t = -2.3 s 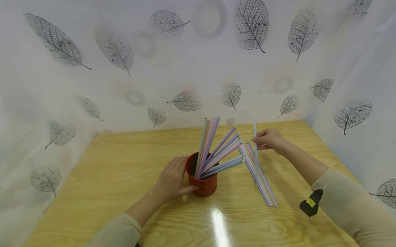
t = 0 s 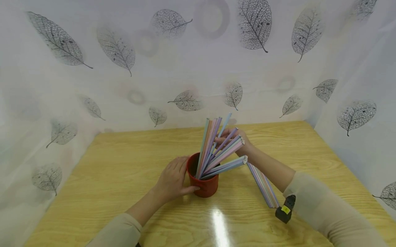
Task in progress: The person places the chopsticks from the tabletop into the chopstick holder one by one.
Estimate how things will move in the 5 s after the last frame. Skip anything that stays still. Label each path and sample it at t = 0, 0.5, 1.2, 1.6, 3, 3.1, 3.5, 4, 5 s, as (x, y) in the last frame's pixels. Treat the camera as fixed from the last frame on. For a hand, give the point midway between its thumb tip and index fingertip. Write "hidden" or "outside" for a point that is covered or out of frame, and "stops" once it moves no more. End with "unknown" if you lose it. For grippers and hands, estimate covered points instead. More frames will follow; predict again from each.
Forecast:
light blue straw-like chopstick: (219, 139) (216, 142) (212, 147) stops
periwinkle blue straw-like chopstick: (265, 176) (265, 176) (265, 176) (265, 176) (264, 176) (264, 176) (266, 174) (269, 174) (260, 138)

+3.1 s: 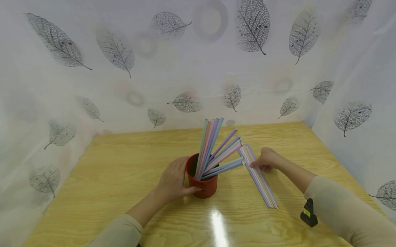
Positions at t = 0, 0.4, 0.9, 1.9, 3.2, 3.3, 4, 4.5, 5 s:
periwinkle blue straw-like chopstick: (263, 176) (265, 175) (267, 174) (258, 139) (239, 121) (238, 121) (222, 135) (211, 148) (211, 148)
right hand: (255, 166) (255, 167) (257, 166) (255, 137) (242, 113) (240, 114) (222, 134) (218, 147) (225, 148)

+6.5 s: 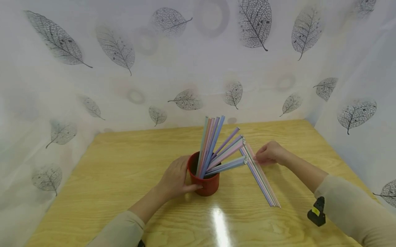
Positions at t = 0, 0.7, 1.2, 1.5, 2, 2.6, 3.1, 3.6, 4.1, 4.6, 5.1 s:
pink straw-like chopstick: (264, 175) (264, 175) (264, 175) (266, 175) (265, 170) (254, 151) (247, 138) (247, 124) (239, 121) (226, 131) (218, 140)
right hand: (255, 158) (256, 167) (257, 167) (258, 166) (258, 158) (253, 141) (249, 129) (255, 113) (250, 108) (233, 122) (221, 139)

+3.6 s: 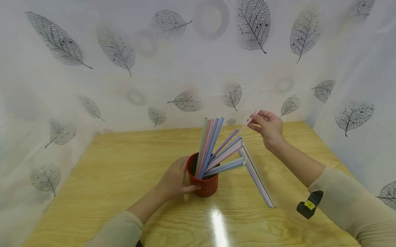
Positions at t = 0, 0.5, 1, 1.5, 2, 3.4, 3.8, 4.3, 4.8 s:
pink straw-like chopstick: (246, 126) (238, 122) (225, 132) (217, 141) (213, 147) stops
right hand: (254, 114) (249, 110) (232, 124) (220, 140) (226, 138) (248, 155) (255, 165) (253, 169) (253, 168)

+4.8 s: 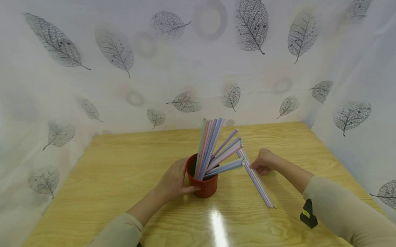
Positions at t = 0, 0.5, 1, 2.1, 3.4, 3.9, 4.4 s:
orange straw-like chopstick: (259, 176) (260, 176) (265, 175) (246, 134) (228, 126) (216, 141) hidden
right hand: (253, 169) (253, 169) (253, 164) (248, 125) (228, 123) (219, 139) unknown

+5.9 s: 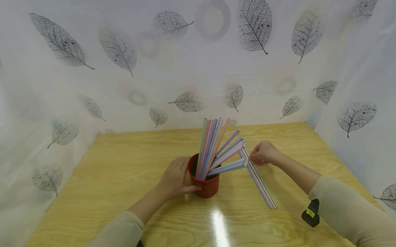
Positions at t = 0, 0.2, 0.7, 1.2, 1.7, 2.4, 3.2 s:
pale green straw-like chopstick: (261, 177) (261, 177) (261, 177) (259, 177) (259, 176) (257, 160) (258, 119)
right hand: (250, 160) (253, 164) (256, 168) (251, 168) (251, 168) (252, 152) (261, 113)

